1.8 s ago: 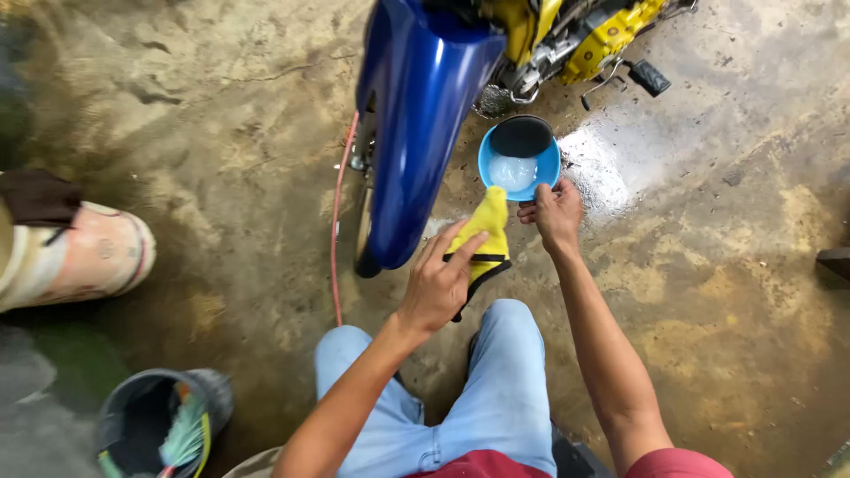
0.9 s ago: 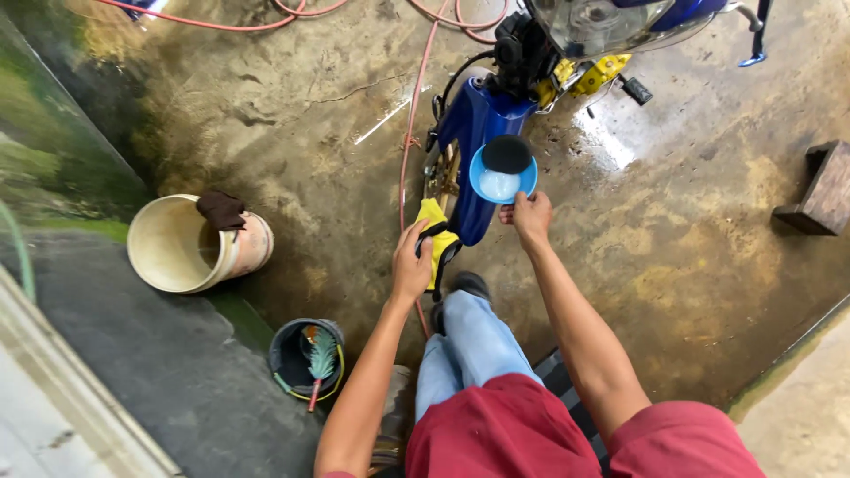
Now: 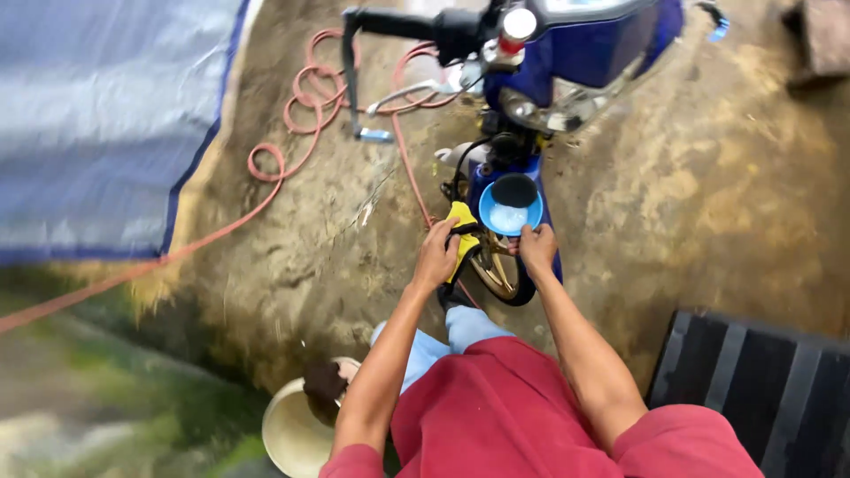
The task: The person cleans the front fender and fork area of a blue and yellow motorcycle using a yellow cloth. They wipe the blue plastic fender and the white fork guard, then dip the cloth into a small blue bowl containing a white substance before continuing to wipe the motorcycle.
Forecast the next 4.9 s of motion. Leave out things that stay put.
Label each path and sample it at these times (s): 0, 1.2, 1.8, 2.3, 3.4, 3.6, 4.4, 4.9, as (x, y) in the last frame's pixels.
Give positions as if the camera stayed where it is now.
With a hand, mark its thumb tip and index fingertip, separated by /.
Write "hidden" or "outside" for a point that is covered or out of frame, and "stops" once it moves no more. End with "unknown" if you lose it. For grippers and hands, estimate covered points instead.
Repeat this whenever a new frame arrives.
yellow cloth with black trim: (461, 236) (453, 167) (496, 161) (489, 197) (470, 202) (477, 205) (450, 193) (469, 158)
small blue bowl with black sponge: (511, 207) (494, 216) (492, 244) (495, 245) (422, 243) stops
left hand: (457, 236)/(460, 218) (461, 142)/(453, 150) (495, 155)/(498, 159) (493, 185)/(499, 187) (466, 199)/(474, 202) (478, 194)/(485, 198) (458, 172)/(480, 164) (459, 138)/(467, 119)
right hand: (523, 230)/(523, 232) (480, 230)/(479, 237) (479, 259)/(478, 260) (488, 259)/(487, 260) (468, 246)/(493, 253) (473, 209)/(477, 211) (455, 178)/(464, 175) (494, 157)/(497, 158)

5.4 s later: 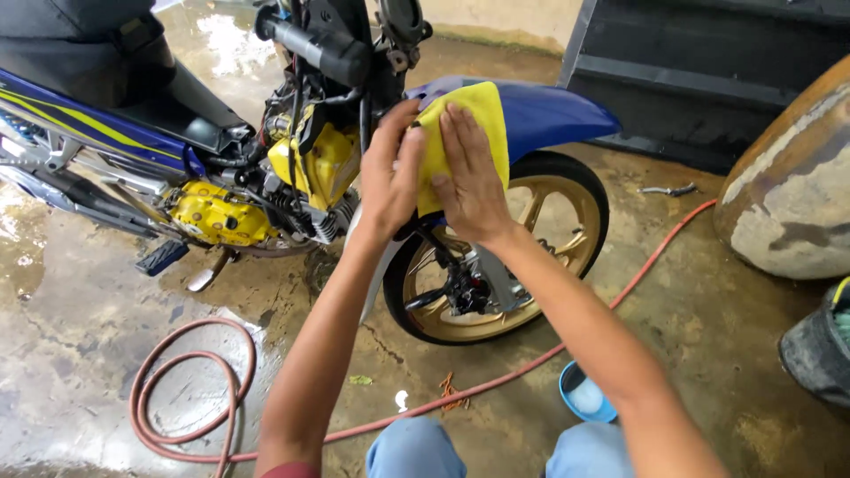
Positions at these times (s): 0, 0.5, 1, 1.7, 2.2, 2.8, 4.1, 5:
yellow cloth with black trim: (462, 139) (511, 112) (503, 101) (483, 146) (488, 148) (542, 110) (600, 130) (469, 114)
left hand: (415, 134)/(416, 104) (422, 142)/(416, 106) (370, 138)/(371, 120) (375, 117)/(351, 91) (412, 81)/(377, 28) (412, 44)/outside (409, 31)/outside (436, 146)/(411, 114)
right hand: (437, 172)/(443, 118) (478, 121)/(481, 77) (466, 85)/(477, 101) (451, 179)/(456, 124) (454, 179)/(462, 124) (510, 108)/(520, 73) (583, 110)/(583, 94) (437, 148)/(443, 100)

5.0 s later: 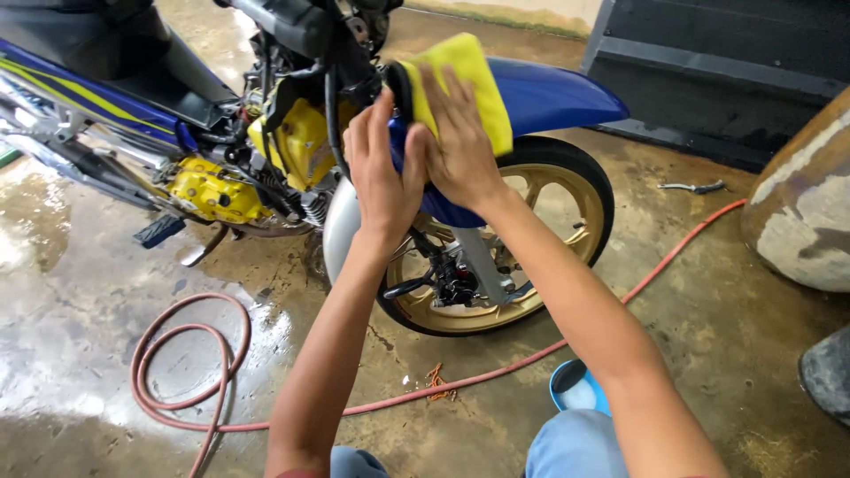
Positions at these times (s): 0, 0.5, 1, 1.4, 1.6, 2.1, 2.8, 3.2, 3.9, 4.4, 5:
yellow cloth with black trim: (454, 96) (466, 137) (451, 115) (488, 148) (474, 96) (494, 112) (464, 97) (495, 170) (482, 105) (471, 160) (437, 126)
left hand: (415, 130)/(388, 94) (423, 135)/(429, 122) (366, 132)/(386, 121) (479, 162)/(474, 107) (467, 136)/(452, 74) (438, 129)/(455, 120) (423, 126)/(408, 74) (448, 187)/(433, 134) (435, 207)/(418, 179) (453, 184)/(403, 139) (492, 192)/(465, 140)
right hand: (420, 132)/(426, 79) (442, 172)/(445, 121) (411, 155)/(418, 93) (443, 188)/(462, 135) (421, 131)/(432, 69) (459, 134)/(466, 86) (430, 123)/(434, 72) (466, 202)/(473, 152) (442, 129)/(449, 71) (433, 206)/(423, 171) (408, 168)/(409, 124)

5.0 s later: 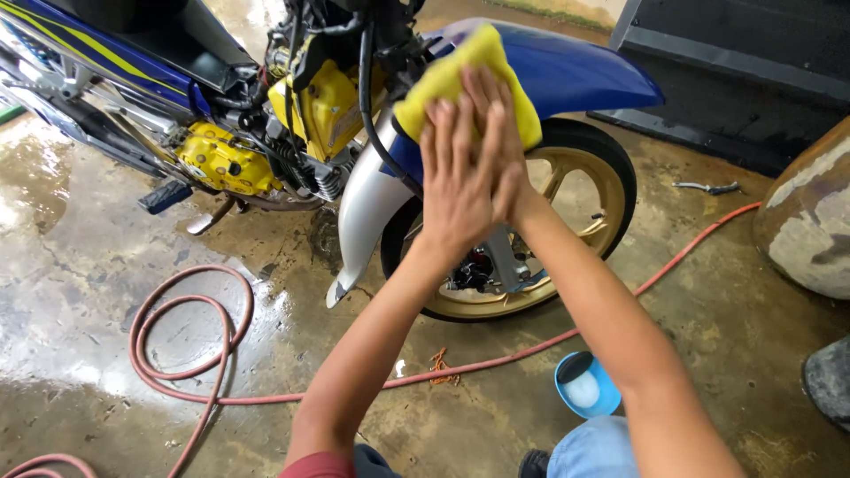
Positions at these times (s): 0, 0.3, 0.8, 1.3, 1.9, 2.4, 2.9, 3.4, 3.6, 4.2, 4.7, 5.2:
yellow cloth with black trim: (467, 93) (485, 133) (494, 102) (483, 61) (624, 77) (559, 64) (544, 64) (624, 78) (624, 88) (608, 87) (506, 58) (625, 79)
left hand: (517, 165)/(496, 109) (512, 201)/(513, 153) (522, 179)/(522, 124) (509, 115)/(502, 61) (507, 108)/(488, 46) (490, 113)/(472, 40) (497, 122)/(473, 44) (496, 120)/(481, 49) (501, 123)/(486, 50) (493, 129)/(475, 53) (492, 133)/(472, 52) (498, 129)/(477, 54)
right hand: (434, 136)/(439, 89) (459, 181)/(470, 134) (464, 142)/(478, 98) (453, 101)/(458, 43) (603, 53)/(602, 65) (521, 49)/(525, 24) (504, 50)/(509, 36) (607, 55)/(601, 61) (626, 62)/(618, 73) (580, 90)/(602, 54) (457, 78)/(451, 32) (612, 52)/(612, 64)

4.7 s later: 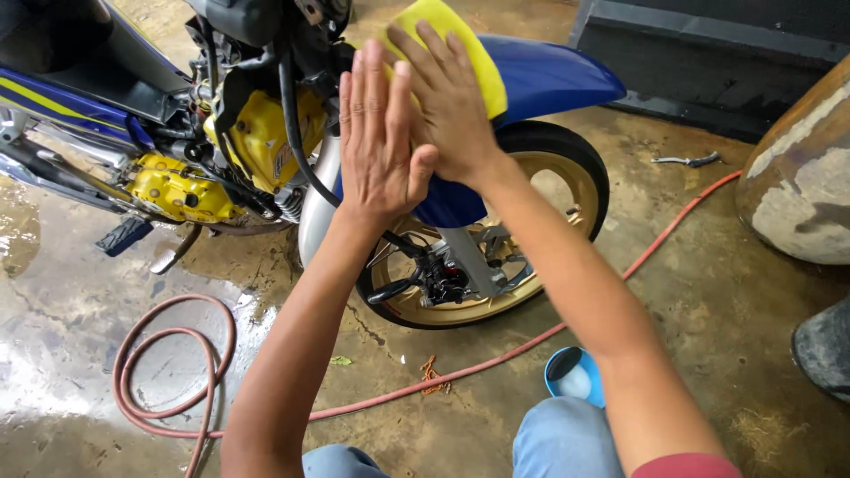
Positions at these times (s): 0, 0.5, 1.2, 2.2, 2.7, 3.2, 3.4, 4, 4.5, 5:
yellow cloth with black trim: (445, 66) (587, 67) (510, 78) (452, 86) (457, 76) (570, 76) (449, 72) (599, 75) (469, 175) (431, 111)
left hand: (431, 156)/(399, 70) (439, 150)/(405, 70) (435, 136)/(412, 71) (416, 147)/(396, 62) (418, 150)/(397, 62) (426, 149)/(402, 67) (433, 147)/(400, 68) (440, 156)/(413, 77) (415, 156)/(383, 82) (394, 186)/(355, 127)
right hand: (394, 94)/(382, 44) (569, 39)/(572, 51) (462, 93)/(477, 38) (413, 116)/(419, 50) (421, 90)/(427, 29) (539, 67)/(558, 37) (400, 95)/(391, 45) (576, 56)/(575, 62) (426, 211)/(436, 159) (398, 156)/(391, 100)

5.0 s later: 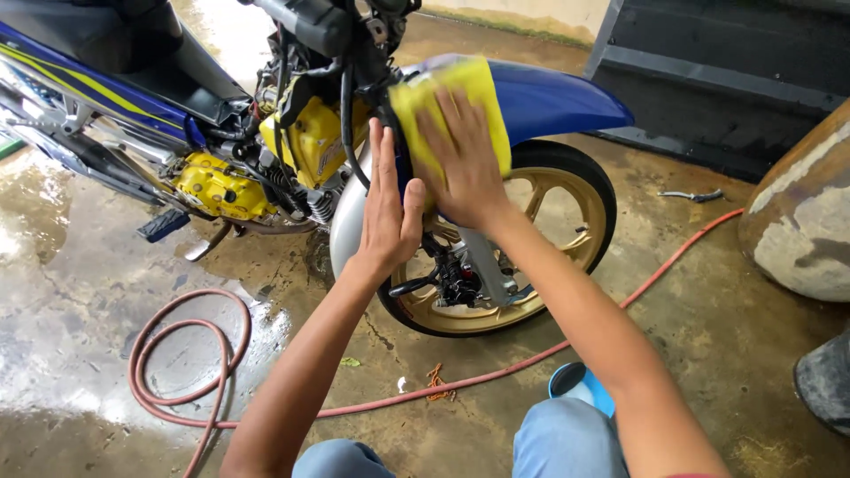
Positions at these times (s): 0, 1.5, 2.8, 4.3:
yellow cloth with black trim: (452, 122) (516, 75) (620, 114) (464, 135)
left hand: (417, 182)/(387, 130) (503, 120)/(477, 59) (494, 144)/(459, 82) (447, 216)/(434, 187)
right hand: (420, 160)/(419, 111) (478, 87)/(467, 48) (632, 93)/(619, 110) (428, 173)/(439, 128)

